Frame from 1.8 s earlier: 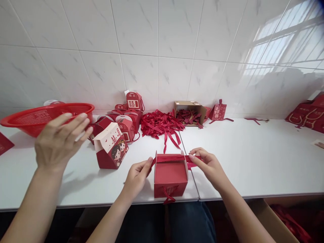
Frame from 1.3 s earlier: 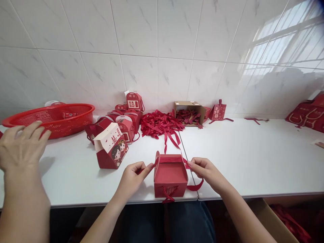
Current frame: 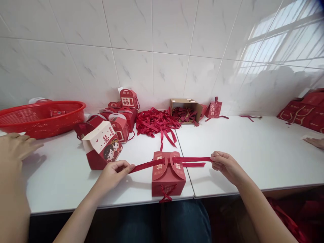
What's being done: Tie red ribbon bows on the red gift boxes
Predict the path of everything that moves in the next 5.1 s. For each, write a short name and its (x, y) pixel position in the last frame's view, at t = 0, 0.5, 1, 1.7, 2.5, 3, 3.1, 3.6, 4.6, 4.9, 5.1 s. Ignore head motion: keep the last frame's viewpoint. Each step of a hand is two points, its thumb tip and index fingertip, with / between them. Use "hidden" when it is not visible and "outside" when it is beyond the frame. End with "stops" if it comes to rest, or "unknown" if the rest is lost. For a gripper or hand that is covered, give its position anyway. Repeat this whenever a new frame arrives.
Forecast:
red satin ribbon: (171, 161) (170, 161) (168, 161) (168, 157) (168, 161) (166, 170) (165, 172) (167, 176) (166, 163) (165, 157) (167, 161)
left hand: (135, 166)/(129, 174) (142, 161)/(137, 162) (145, 186)/(146, 191) (138, 167)/(141, 162) (131, 123)/(133, 121) (147, 104)/(151, 107) (147, 102)/(153, 106) (170, 104)/(168, 120) (160, 137)/(161, 133) (123, 175)/(124, 170) (119, 182)/(121, 180)
right hand: (210, 157)/(223, 163) (210, 166)/(212, 167) (204, 167)/(210, 171) (197, 163)/(197, 163) (222, 124)/(218, 125) (208, 109)/(207, 112) (210, 108)/(208, 109) (189, 115)/(186, 111) (190, 128)/(179, 123) (218, 158)/(215, 162) (221, 169)/(220, 176)

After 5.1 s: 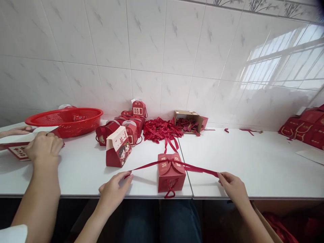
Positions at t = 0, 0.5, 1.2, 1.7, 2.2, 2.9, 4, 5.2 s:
red gift box with rounded flaps: (171, 173) (171, 172) (171, 174) (172, 176) (173, 180) (173, 183) (218, 126) (218, 126)
red satin ribbon: (171, 161) (169, 166) (171, 165) (172, 171) (173, 171) (176, 169) (219, 119) (219, 119)
gift box with cartoon wedding couple: (118, 147) (118, 147) (118, 147) (118, 147) (118, 147) (118, 147) (118, 147) (167, 170)
left hand: (132, 175)/(132, 174) (152, 162)/(153, 161) (166, 163)/(163, 154) (157, 157)/(154, 162) (169, 160)/(172, 166) (170, 159)/(172, 162) (161, 162)/(158, 169) (159, 158)/(152, 145)
right hand: (218, 172)/(217, 179) (194, 161)/(190, 155) (173, 169)/(174, 152) (189, 168)/(196, 173) (180, 161)/(179, 167) (182, 167)/(183, 168) (186, 185)/(184, 156) (176, 152)/(175, 149)

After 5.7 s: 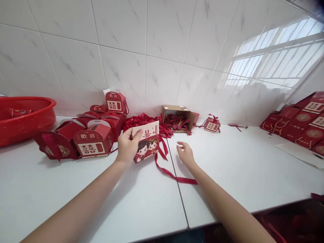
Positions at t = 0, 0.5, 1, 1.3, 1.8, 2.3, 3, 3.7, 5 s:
gift box with cartoon wedding couple: (147, 142) (150, 144) (151, 142) (157, 134) (157, 134) (157, 134) (157, 134) hidden (166, 119)
dark red leather handle strap: hidden (178, 126) (184, 122) (186, 97) (217, 144) (170, 156) (156, 157) (158, 143) (159, 145)
left hand: (144, 132)/(142, 134) (145, 136)/(144, 138) (146, 132)/(140, 124) (114, 78)/(113, 72) (171, 120)/(177, 114) (167, 130)/(174, 138) (158, 124)/(165, 131) unknown
right hand: (177, 143)/(176, 142) (177, 129)/(178, 124) (184, 122)/(185, 121) (185, 100)/(186, 99) (181, 122)/(184, 118) (171, 133)/(172, 134) (170, 130)/(161, 136) (174, 121)/(168, 122) (175, 113)/(174, 112)

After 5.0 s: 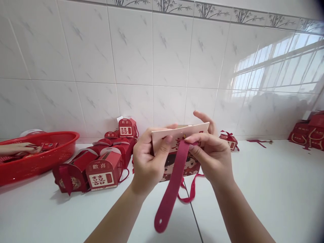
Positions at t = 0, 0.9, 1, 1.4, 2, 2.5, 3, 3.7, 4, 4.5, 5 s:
gift box with cartoon wedding couple: (178, 153) (181, 153) (180, 150) (182, 152) (183, 145) (184, 147) (186, 147) (184, 146) stops
dark red leather handle strap: (173, 184) (185, 183) (177, 171) (171, 128) (164, 137) (167, 148) (170, 149) (171, 164) (174, 167) (175, 164) (175, 163)
left hand: (172, 137)/(175, 133) (176, 144)/(182, 141) (176, 144)/(181, 139) (168, 135)/(174, 135) (161, 137)/(166, 133) (165, 144)/(174, 138) (166, 144)/(175, 138) (180, 161)/(185, 158) (185, 163)/(188, 160) (175, 158)/(171, 146) (176, 162)/(170, 148)
right hand: (187, 142)/(186, 143) (189, 141)/(196, 128) (188, 139)/(200, 122) (188, 133)/(198, 131) (182, 151)/(192, 148) (183, 153)/(193, 154) (183, 154)/(194, 154) (189, 156)/(201, 160) (193, 157)/(203, 164) (190, 156)/(203, 159) (190, 154)/(203, 157)

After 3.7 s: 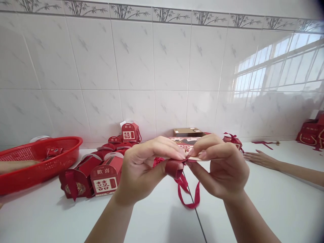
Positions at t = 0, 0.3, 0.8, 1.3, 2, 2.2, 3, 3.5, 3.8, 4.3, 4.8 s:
gift box with cartoon wedding couple: (186, 150) (186, 150) (184, 148) (185, 149) (176, 201) (177, 190) (265, 181) stops
dark red leather handle strap: (174, 168) (176, 171) (176, 168) (177, 168) (175, 146) (177, 145) (294, 192) stops
red gift box with rounded flaps: (106, 178) (106, 178) (106, 178) (106, 178) (106, 178) (106, 178) (146, 184) (156, 185) (157, 185) (163, 189) (164, 188)
red satin ribbon: (190, 206) (190, 206) (190, 206) (190, 206) (190, 206) (190, 206) (190, 206) (190, 206) (191, 205) (186, 180) (173, 153)
left hand: (182, 166)/(186, 163) (187, 168)/(190, 165) (178, 163)/(173, 152) (179, 167)/(172, 153) (179, 147)/(175, 146) (181, 146)/(175, 142) unknown
right hand: (191, 160)/(203, 164) (195, 161)/(205, 169) (193, 161)/(205, 164) (193, 159)/(205, 161) (177, 158)/(176, 152) (176, 156)/(173, 152) (212, 133)/(216, 126) (174, 195)/(180, 187) (183, 190)/(182, 184) (189, 148)/(186, 145) (188, 155)/(197, 163)

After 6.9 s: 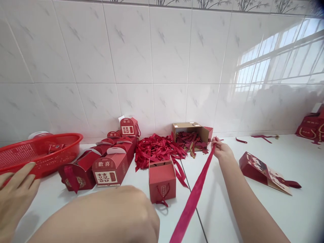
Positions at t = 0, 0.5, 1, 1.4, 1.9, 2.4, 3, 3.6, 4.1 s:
red gift box with rounded flaps: (163, 181) (163, 181) (163, 183) (165, 182) (166, 183) (167, 180) (168, 188) (175, 209) (177, 212)
red satin ribbon: (195, 196) (228, 197) (219, 186) (219, 186) (213, 182) (205, 189) (183, 177) (175, 201) (175, 205)
right hand: (220, 135)/(217, 135) (243, 130)/(247, 126) (185, 162)/(184, 164) (183, 164)/(181, 165) (179, 164)/(179, 168) (178, 145)/(176, 149) (234, 139)/(230, 145) (164, 175)/(173, 188) (164, 179)/(171, 192)

